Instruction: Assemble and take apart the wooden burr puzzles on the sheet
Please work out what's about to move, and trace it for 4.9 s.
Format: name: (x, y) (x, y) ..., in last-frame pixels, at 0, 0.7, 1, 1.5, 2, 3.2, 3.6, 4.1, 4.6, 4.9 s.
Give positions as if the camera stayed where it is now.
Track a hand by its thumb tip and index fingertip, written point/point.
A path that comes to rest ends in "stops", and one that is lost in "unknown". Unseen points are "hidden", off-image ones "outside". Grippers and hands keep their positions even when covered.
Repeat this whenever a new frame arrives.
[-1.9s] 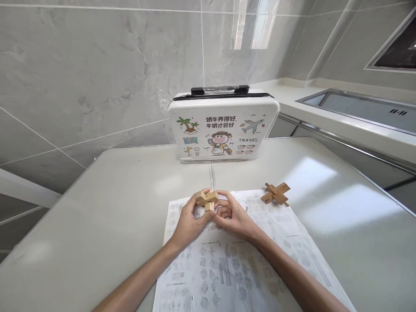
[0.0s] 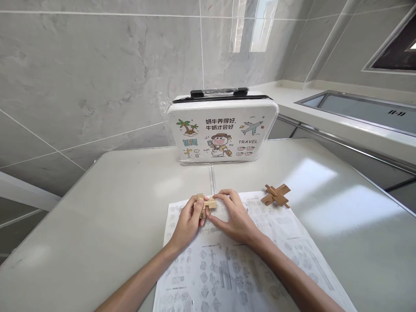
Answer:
light wooden burr puzzle: (207, 206) (207, 204) (207, 204) (209, 199) (210, 199) (207, 204) (209, 205) (211, 209) (210, 214) (210, 212)
light notched wooden piece: hidden hidden hidden hidden hidden (201, 207) (203, 210) (207, 211) (205, 216) (204, 216)
left hand: (203, 199)/(210, 203) (205, 202)/(211, 200) (205, 203)/(210, 203) (206, 205)/(214, 200) (207, 204)/(215, 209) (204, 208)/(204, 202) (207, 211)/(208, 201) (214, 217)/(211, 201) (219, 226)/(217, 200) (217, 224)/(215, 200)
right hand: (211, 216)/(213, 199) (215, 209)/(214, 206) (214, 210)/(214, 208) (219, 202)/(218, 205) (221, 202)/(216, 205) (220, 202)/(223, 208) (220, 200)/(220, 206) (220, 199)/(219, 202) (217, 204)/(216, 203) (217, 204)/(217, 202)

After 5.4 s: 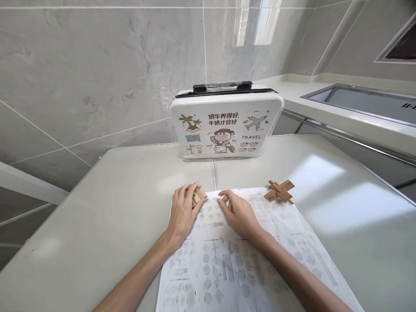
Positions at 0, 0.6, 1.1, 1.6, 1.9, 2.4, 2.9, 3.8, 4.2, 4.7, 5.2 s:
light wooden burr puzzle: (198, 196) (195, 197) (189, 200) (182, 204) (177, 206) stops
brown notched wooden puzzle slat: (280, 192) (280, 192) (280, 192) (280, 192) (280, 192) (276, 186) (246, 195) (214, 199) (217, 199) (212, 209) (211, 210)
left hand: (204, 198)/(200, 184) (200, 197)/(199, 188) (199, 200)/(200, 194) (200, 202)/(202, 197) (215, 219)/(220, 217) (216, 223)/(223, 223) (217, 221)/(223, 218) (206, 209)/(208, 215) (211, 213)/(210, 204) (226, 236)/(211, 194) (223, 231)/(209, 192)
right hand: (220, 199)/(219, 198) (220, 201)/(219, 200) (231, 189)/(227, 198) (262, 177)/(250, 182) (272, 178)/(259, 179) (258, 182)/(252, 183) (228, 201)/(230, 211) (218, 218)/(224, 224) (221, 206)/(224, 218) (218, 213)/(217, 218) (218, 214)/(216, 220)

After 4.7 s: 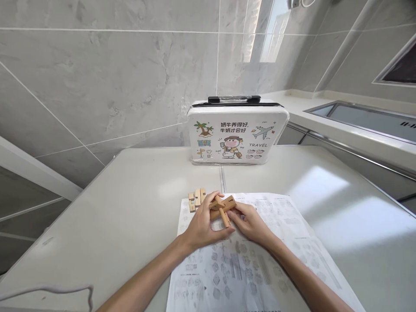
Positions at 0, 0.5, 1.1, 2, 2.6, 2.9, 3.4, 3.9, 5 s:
brown notched wooden puzzle slat: (222, 207) (222, 207) (223, 207) (225, 212) (225, 210) (226, 209) (227, 209) (228, 212) (232, 217)
brown C-shaped wooden puzzle slat: hidden hidden hidden (228, 213) (228, 211) (226, 213) (226, 214) (220, 210) (218, 209)
brown slotted wooden puzzle slat: (223, 213) (222, 211) (225, 214) (226, 213) (225, 211) (226, 213) (224, 209) (227, 217) (230, 224)
left hand: (236, 231)/(222, 193) (233, 227)/(220, 191) (235, 232)/(221, 192) (233, 226)/(227, 196) (232, 225)/(225, 194) (233, 226)/(225, 194) (234, 226)/(217, 190) (225, 217)/(213, 191) (221, 211)/(215, 198)
right hand: (228, 211)/(226, 217) (228, 212)/(225, 218) (231, 210)/(225, 210) (233, 204)/(233, 211) (234, 203)/(233, 211) (236, 200)/(237, 209) (237, 201)/(239, 209) (236, 204)/(239, 212) (236, 206)/(240, 215)

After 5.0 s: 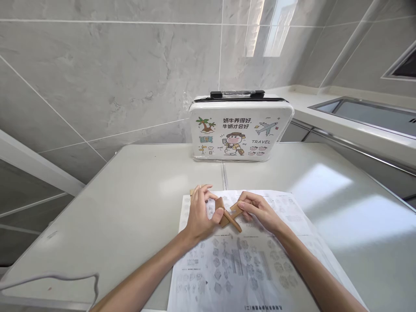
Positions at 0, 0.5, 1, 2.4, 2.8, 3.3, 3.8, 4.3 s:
brown notched wooden puzzle slat: (233, 213) (249, 200) (248, 199) (234, 200) (232, 198) (238, 191) (238, 201) (235, 208)
brown C-shaped wooden puzzle slat: (220, 205) (221, 199) (220, 202) (213, 193) stops
brown slotted wooden puzzle slat: (231, 220) (250, 200) (248, 200) (222, 205) (219, 202) (222, 206) (223, 203) (222, 208)
left hand: (222, 207)/(216, 194) (228, 209)/(216, 187) (226, 212)/(227, 199) (221, 200)/(227, 197) (218, 196)/(226, 194) (224, 201)/(230, 198) (224, 208)/(227, 203) (223, 211)/(227, 204)
right hand: (238, 202)/(241, 211) (259, 186)/(263, 198) (257, 186)/(262, 198) (242, 195)/(245, 203) (242, 194)/(246, 202) (251, 184)/(254, 195) (244, 187)/(249, 199) (237, 193)/(242, 204)

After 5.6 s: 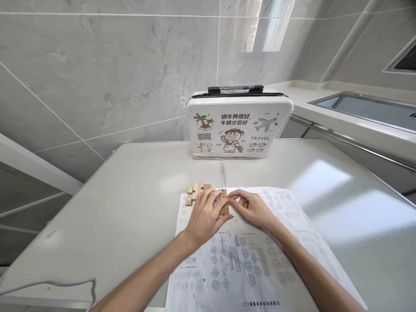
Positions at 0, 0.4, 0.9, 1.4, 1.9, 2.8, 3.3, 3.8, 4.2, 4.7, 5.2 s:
brown notched wooden puzzle slat: (224, 203) (220, 190) (218, 194) stops
brown slotted wooden puzzle slat: (217, 204) (213, 202) (208, 200) stops
left hand: (233, 216)/(230, 200) (222, 207)/(226, 203) (230, 226)/(235, 230) (230, 225)/(233, 230) (230, 226)/(234, 230) (231, 225)/(234, 230) (230, 226)/(234, 230) (230, 226)/(234, 230) (230, 226)/(234, 230) (226, 219)/(233, 220) (209, 191)/(210, 185)

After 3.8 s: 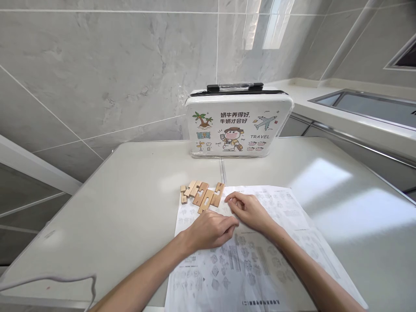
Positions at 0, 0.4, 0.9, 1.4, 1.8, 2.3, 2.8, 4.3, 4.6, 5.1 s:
light wooden burr puzzle: (192, 189) (192, 189) (192, 189) (194, 186) (194, 184) (195, 182) (193, 182) (248, 189) (242, 184) (234, 193)
light notched wooden piece: (183, 194) (183, 194) (183, 194) hidden hidden hidden (190, 183) (238, 197) (234, 198) (228, 192)
left hand: (229, 225)/(233, 229) (230, 225)/(234, 229) (226, 218)/(232, 219) (208, 190)/(209, 184) (203, 184)/(201, 177) (198, 182)/(196, 174) (198, 179)/(190, 172) (237, 209)/(234, 185) (235, 210)/(227, 186) (230, 201)/(221, 183)
right hand: (230, 202)/(227, 205) (231, 202)/(227, 205) (230, 201)/(226, 204) (231, 200)/(225, 202) (231, 198)/(226, 199) (233, 198)/(226, 199) (232, 197)/(227, 198) (239, 188)/(226, 193) (232, 189)/(232, 201) (243, 198)/(224, 184)

